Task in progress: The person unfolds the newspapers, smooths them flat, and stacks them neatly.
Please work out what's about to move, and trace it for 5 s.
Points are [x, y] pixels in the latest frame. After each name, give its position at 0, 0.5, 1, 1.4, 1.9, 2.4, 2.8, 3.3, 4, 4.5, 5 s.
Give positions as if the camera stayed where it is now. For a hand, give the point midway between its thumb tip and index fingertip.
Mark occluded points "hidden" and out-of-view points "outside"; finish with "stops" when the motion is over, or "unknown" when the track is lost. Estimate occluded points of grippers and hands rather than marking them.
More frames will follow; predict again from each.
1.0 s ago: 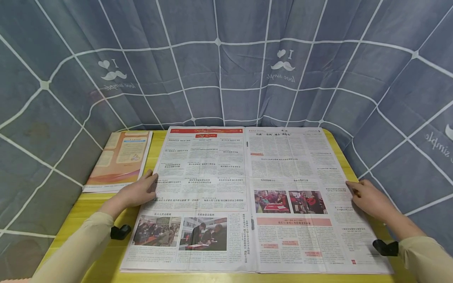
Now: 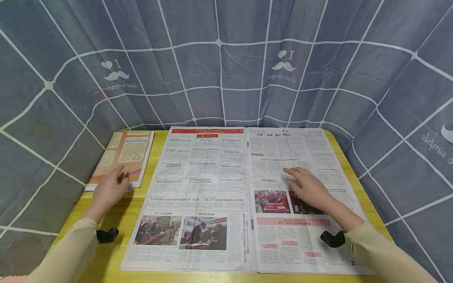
newspaper with orange advert and red masthead: [123, 159] [123, 159] [124, 160] [129, 158] [128, 158] [130, 158] [129, 156] [133, 135] [200, 136] [219, 145] [233, 151]
left hand: [122, 171] [107, 178] [115, 178] [114, 179] [107, 179] [100, 178] [95, 167] [102, 146] [166, 149] [190, 157] [207, 159]
right hand: [284, 175] [232, 178] [206, 178] [196, 178] [191, 179] [191, 179] [192, 181] [191, 176] [219, 153] [239, 154] [254, 158]

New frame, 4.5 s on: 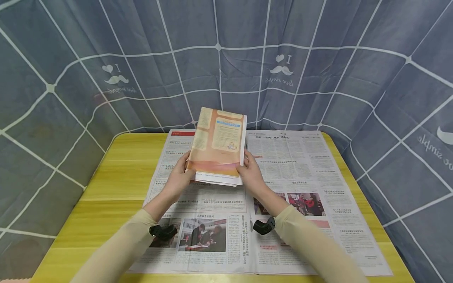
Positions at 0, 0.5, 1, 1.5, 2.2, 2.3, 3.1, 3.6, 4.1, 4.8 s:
newspaper with orange advert and red masthead: [218, 146] [232, 153] [243, 160] [245, 166] [245, 168] [245, 168] [244, 168] [243, 168] [240, 166] [233, 164]
left hand: [189, 159] [205, 161] [221, 168] [224, 173] [224, 178] [224, 179] [226, 186] [226, 185] [225, 180] [224, 143]
right hand: [238, 156] [253, 160] [264, 167] [266, 171] [266, 175] [266, 175] [264, 176] [261, 183] [255, 180] [225, 171]

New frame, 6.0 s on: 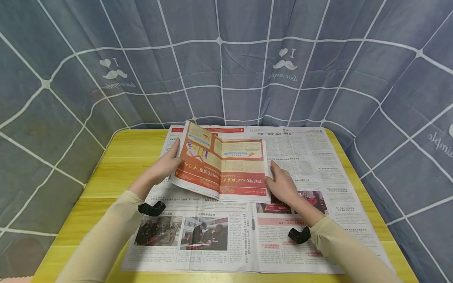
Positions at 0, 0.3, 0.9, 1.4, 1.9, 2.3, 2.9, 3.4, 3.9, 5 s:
newspaper with orange advert and red masthead: [222, 167] [221, 167] [220, 167] [227, 167] [242, 172] [245, 175] stops
left hand: [178, 147] [174, 153] [173, 159] [179, 162] [192, 168] [197, 172] [197, 174] [195, 174] [196, 172] [201, 178]
right hand: [267, 168] [267, 169] [266, 167] [271, 166] [287, 169] [293, 173] [291, 177] stops

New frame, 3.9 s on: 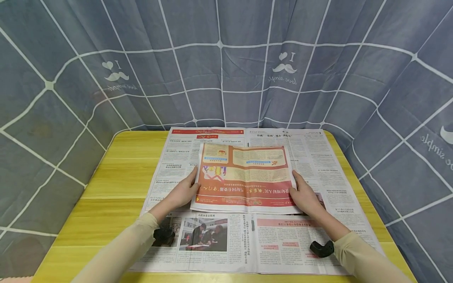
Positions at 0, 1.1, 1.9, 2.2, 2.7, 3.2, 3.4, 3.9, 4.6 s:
left hand: [196, 173] [201, 179] [198, 165] [197, 159] [196, 149] [196, 138] [195, 133] [193, 132] [196, 135]
right hand: [290, 178] [290, 179] [290, 178] [288, 171] [293, 153] [297, 142] [297, 140] [294, 144] [294, 145]

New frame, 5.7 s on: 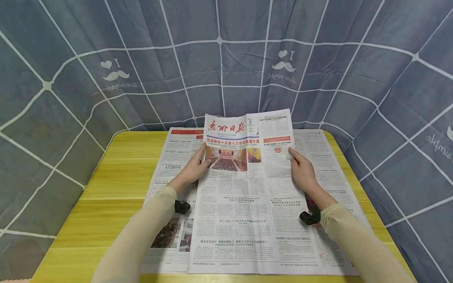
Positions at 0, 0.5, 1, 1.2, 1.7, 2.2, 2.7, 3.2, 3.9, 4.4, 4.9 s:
left hand: [206, 150] [208, 155] [208, 156] [208, 157] [209, 158] [210, 155] [248, 177] [262, 189] unknown
right hand: [289, 152] [288, 154] [290, 166] [289, 167] [290, 167] [290, 167] [289, 166] [290, 166] [297, 165] [288, 170] [280, 173]

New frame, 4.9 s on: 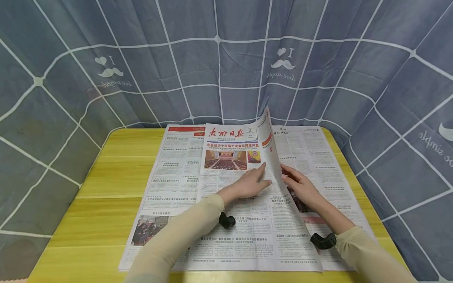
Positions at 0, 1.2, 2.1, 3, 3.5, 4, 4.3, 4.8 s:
newspaper with orange advert and red masthead: [248, 189] [245, 190] [251, 189] [254, 190] [255, 189] [249, 186] [244, 184] [239, 185]
left hand: [266, 171] [265, 162] [268, 170] [258, 164] [233, 152] [200, 145] [184, 142] [160, 143]
right hand: [279, 170] [276, 171] [283, 173] [287, 173] [291, 169] [301, 166] [310, 165] [324, 165]

